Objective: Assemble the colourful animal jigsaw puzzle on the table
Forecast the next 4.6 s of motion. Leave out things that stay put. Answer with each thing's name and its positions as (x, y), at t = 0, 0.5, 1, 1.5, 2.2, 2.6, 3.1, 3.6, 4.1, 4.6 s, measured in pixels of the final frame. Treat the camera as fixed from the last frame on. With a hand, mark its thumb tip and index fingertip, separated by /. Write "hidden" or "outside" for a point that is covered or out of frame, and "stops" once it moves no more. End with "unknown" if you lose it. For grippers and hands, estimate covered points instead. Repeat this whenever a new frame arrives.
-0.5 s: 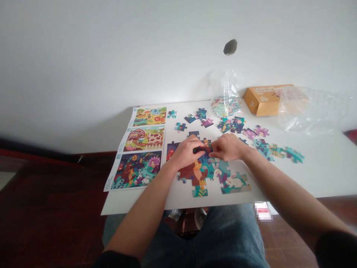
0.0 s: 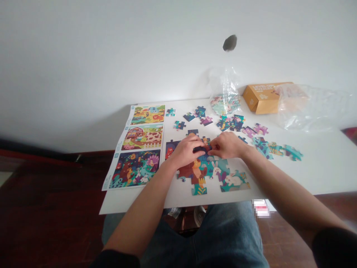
green and navy puzzle piece: hidden hidden hidden (223, 139) (223, 138) (225, 136) (220, 140) (223, 134) (229, 131) (230, 126)
left hand: (204, 152)/(207, 149) (197, 142)/(202, 143) (190, 139)/(195, 140) (186, 139)/(193, 139) (176, 137)/(183, 135) (177, 137)/(185, 136) (175, 135)/(182, 135) (169, 136)/(177, 129) (149, 135)/(157, 127) (157, 135)/(160, 131)
right hand: (210, 152)/(218, 152) (212, 145)/(222, 147) (213, 144)/(222, 146) (224, 126)/(229, 131) (222, 135)/(227, 132) (223, 133)/(231, 132) (221, 138)/(221, 134) (220, 137)/(218, 134) (225, 135)/(223, 132) (223, 130)/(227, 119)

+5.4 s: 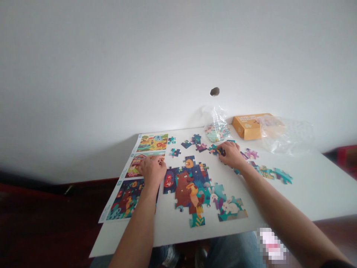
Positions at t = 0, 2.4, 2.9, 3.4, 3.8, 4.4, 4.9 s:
pink flower puzzle piece: (252, 154) hidden hidden hidden (245, 143) (226, 150) (223, 151)
left hand: (161, 163)/(163, 158) (197, 176)/(203, 168) (194, 172)/(198, 169) (196, 174)/(200, 172) (197, 177)/(201, 175) stops
right hand: (221, 155)/(217, 149) (241, 151)/(242, 145) (246, 149)/(252, 146) unknown

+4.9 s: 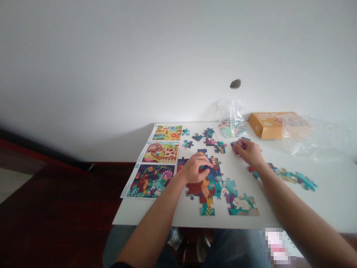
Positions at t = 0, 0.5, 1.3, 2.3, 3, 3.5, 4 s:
pink flower puzzle piece: (238, 147) (227, 159) (232, 162) (234, 161) (241, 161) stops
pink and purple puzzle piece: (252, 150) (252, 150) (252, 150) (252, 150) (257, 149) (259, 148) (262, 146)
right hand: (234, 145)/(235, 147) (226, 156)/(223, 156) (226, 170)/(223, 159) (229, 169)/(226, 161) (252, 148)/(258, 152) (252, 148)/(260, 144) (257, 149)/(262, 150)

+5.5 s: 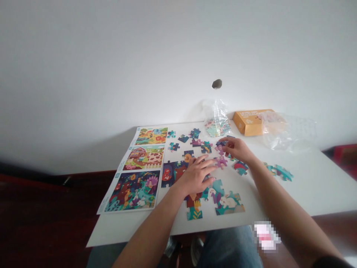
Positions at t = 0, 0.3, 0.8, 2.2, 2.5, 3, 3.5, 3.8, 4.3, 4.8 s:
pink and purple puzzle piece: (220, 150) (218, 153) (220, 151) hidden hidden hidden (226, 145) stops
purple puzzle piece with pink petals: (196, 142) (196, 142) (196, 142) (193, 144) (194, 143) (223, 158) (225, 173) (226, 173) stops
right hand: (221, 149)/(219, 142) (219, 152)/(220, 149) (221, 148)/(222, 146) (189, 145)/(202, 138) (191, 146)/(199, 139) (221, 154)/(221, 154) (225, 173)/(231, 171) (225, 173)/(232, 172) (233, 150)/(233, 149) (234, 148)/(231, 143)

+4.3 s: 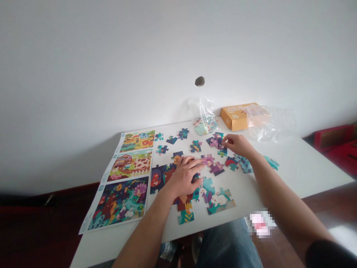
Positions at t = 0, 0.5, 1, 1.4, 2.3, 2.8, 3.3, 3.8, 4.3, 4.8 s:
pink and purple puzzle piece: (215, 142) (215, 142) (212, 148) (211, 150) (211, 153) (211, 153) (211, 153) hidden hidden hidden
left hand: (201, 179)/(207, 167) (202, 179)/(207, 166) (201, 179)/(207, 167) (200, 176)/(205, 167) (200, 177)/(206, 168) (200, 177)/(206, 168) (201, 178)/(206, 169) (170, 159)/(167, 151) (174, 159)/(171, 152) (175, 160)/(172, 152)
right hand: (222, 147)/(222, 145) (222, 144)/(220, 140) (211, 150)/(208, 145) (211, 150)/(208, 144) (252, 173)/(246, 160) (231, 154)/(225, 143) (229, 152)/(221, 146) (178, 149)/(173, 142) (184, 145)/(176, 140) (184, 143)/(182, 142)

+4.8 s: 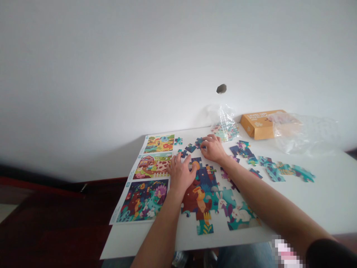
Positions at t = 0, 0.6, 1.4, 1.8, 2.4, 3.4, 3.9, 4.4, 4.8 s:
dark blue leafy puzzle piece: (200, 142) (202, 146) (206, 143) (207, 145) (206, 146) (210, 143) stops
left hand: (194, 164)/(191, 157) (193, 164)/(191, 156) (193, 164)/(190, 156) (193, 164)/(190, 156) (193, 165)/(191, 156) (198, 168)/(200, 161) (200, 173)/(203, 165) (202, 173)/(202, 159) (208, 171)/(199, 156)
right hand: (202, 149)/(201, 147) (200, 150)/(202, 146) (209, 138)/(206, 135) (203, 144)/(202, 146) (205, 148)/(208, 142) (209, 147)/(214, 142) (211, 147)/(211, 139) (210, 149)/(213, 142) (206, 148)/(212, 141)

